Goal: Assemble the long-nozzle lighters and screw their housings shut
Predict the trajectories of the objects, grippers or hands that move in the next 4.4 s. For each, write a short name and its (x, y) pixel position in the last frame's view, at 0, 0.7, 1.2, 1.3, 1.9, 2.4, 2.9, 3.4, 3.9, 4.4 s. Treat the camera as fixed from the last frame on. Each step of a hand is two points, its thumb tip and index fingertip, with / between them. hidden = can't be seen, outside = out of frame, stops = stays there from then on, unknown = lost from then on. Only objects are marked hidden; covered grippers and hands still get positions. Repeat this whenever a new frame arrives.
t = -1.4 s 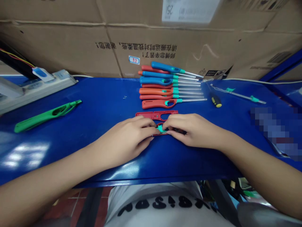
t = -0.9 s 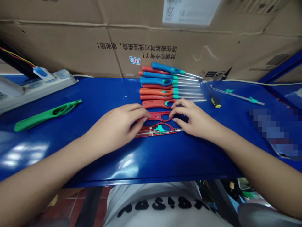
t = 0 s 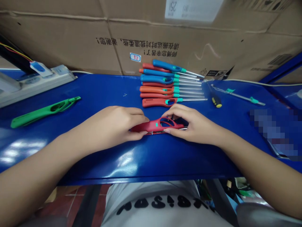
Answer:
red long-nozzle lighter body: (159, 132) (159, 131) (159, 130) (159, 131) (159, 129) (159, 127) (159, 126) (158, 126) (158, 125) (161, 121)
red housing cover half: (156, 125) (154, 128) (154, 129) (154, 129) (154, 127) (153, 125) (153, 124) (153, 124) (153, 123) (156, 119)
teal nozzle collar: hidden hidden hidden (211, 124) (209, 121) (207, 119) (207, 118) (206, 117) (205, 117) (214, 117)
right hand: (167, 130)/(162, 120) (165, 134)/(159, 124) (166, 134)/(160, 124) (165, 134)/(160, 124) (167, 132)/(159, 123) (166, 127)/(158, 119) (167, 128)/(160, 120) (166, 128)/(160, 119) (166, 129)/(159, 118) (169, 123)/(168, 122)

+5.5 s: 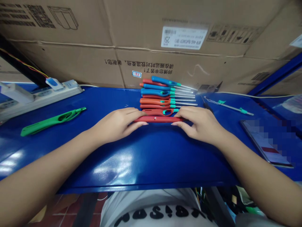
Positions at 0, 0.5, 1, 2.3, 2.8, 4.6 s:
red long-nozzle lighter body: (161, 119) (159, 130) (159, 127) (145, 122) (149, 131) (164, 132)
red housing cover half: (157, 118) (154, 128) (154, 126) (144, 120) (147, 130) (159, 132)
teal nozzle collar: hidden (199, 119) (205, 119) (181, 117) (166, 130) (181, 129)
left hand: (146, 124)/(149, 117) (150, 136)/(149, 130) (149, 134)/(149, 126) (147, 125)/(145, 121) (154, 135)/(149, 138) (148, 136)/(149, 131)
right hand: (174, 122)/(176, 121) (168, 133)/(162, 127) (169, 131)/(162, 123) (180, 119)/(181, 119) (166, 133)/(165, 130) unknown

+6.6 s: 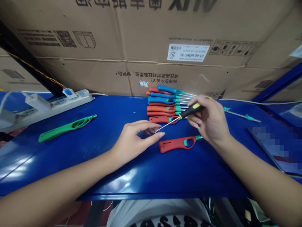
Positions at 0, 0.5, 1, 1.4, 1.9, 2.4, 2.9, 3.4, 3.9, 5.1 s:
black and yellow screwdriver: (188, 112) (189, 113) (190, 120) (189, 121) (195, 114) (195, 115) (191, 115) (185, 112) (180, 117) (179, 124)
small silver screw: (155, 132) (157, 134) (159, 141) (162, 140) (162, 137) (162, 137) (163, 138) (164, 144) stops
left hand: (163, 135)/(161, 131) (162, 136)/(163, 134) (163, 142)/(168, 133) (162, 142)/(169, 135) (162, 139)/(167, 129) (162, 139)/(166, 129) (165, 141)/(167, 131) (165, 146)/(170, 137) (169, 149)/(173, 141) (165, 149)/(170, 147)
right hand: (196, 98)/(193, 106) (197, 94)/(194, 106) (196, 103)/(194, 112) (191, 107)/(190, 115) (205, 97)/(201, 107) (203, 98)/(200, 107) (195, 95)/(191, 104) (181, 119)/(187, 86) (173, 128)/(175, 98) (172, 137)/(173, 110)

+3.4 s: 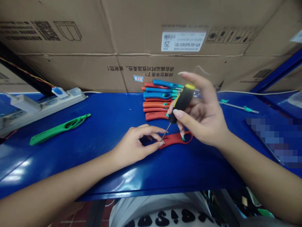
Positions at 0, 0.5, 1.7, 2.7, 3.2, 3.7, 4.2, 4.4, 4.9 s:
black and yellow screwdriver: (180, 106) (174, 112) (173, 120) (175, 118) (179, 113) (184, 109) (181, 110) (177, 113) (176, 117)
left hand: (161, 143)/(166, 133) (166, 146)/(170, 137) (162, 146)/(167, 143) (163, 147)/(167, 142) (164, 145)/(166, 140) (162, 139)/(164, 140) (164, 142)/(165, 142) (164, 143)/(164, 143) (164, 148)/(166, 141)
right hand: (175, 114)/(181, 77) (168, 124)/(168, 92) (168, 133)/(166, 105) (169, 131)/(170, 100) (173, 125)/(178, 94) (177, 119)/(185, 88) (173, 121)/(181, 87) (170, 126)/(173, 93) (170, 129)/(170, 98)

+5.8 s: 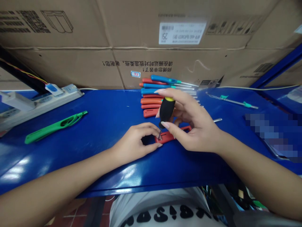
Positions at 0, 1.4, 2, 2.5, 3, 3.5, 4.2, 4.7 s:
black and yellow screwdriver: (166, 113) (168, 115) (174, 117) (171, 114) (179, 115) (171, 113) (173, 114) (177, 115)
right hand: (166, 127)/(159, 93) (170, 122)/(159, 97) (168, 120)/(160, 101) (176, 110)/(160, 98) (166, 123)/(163, 105) (174, 113)/(161, 94) (180, 108)/(163, 96) (173, 114)/(164, 103)

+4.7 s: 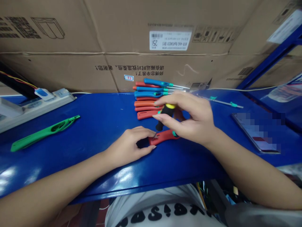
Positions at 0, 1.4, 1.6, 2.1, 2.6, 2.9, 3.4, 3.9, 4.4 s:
black and yellow screwdriver: (165, 116) (164, 116) (160, 117) (159, 114) (162, 116) (161, 115) (166, 120) (158, 118) (158, 119)
right hand: (161, 115)/(152, 106) (159, 116)/(150, 98) (159, 117)/(149, 104) (159, 115)/(147, 96) (158, 114)/(149, 106) (160, 113)/(148, 102) (156, 124)/(150, 114) (161, 118)/(144, 104) (159, 121)/(143, 106)

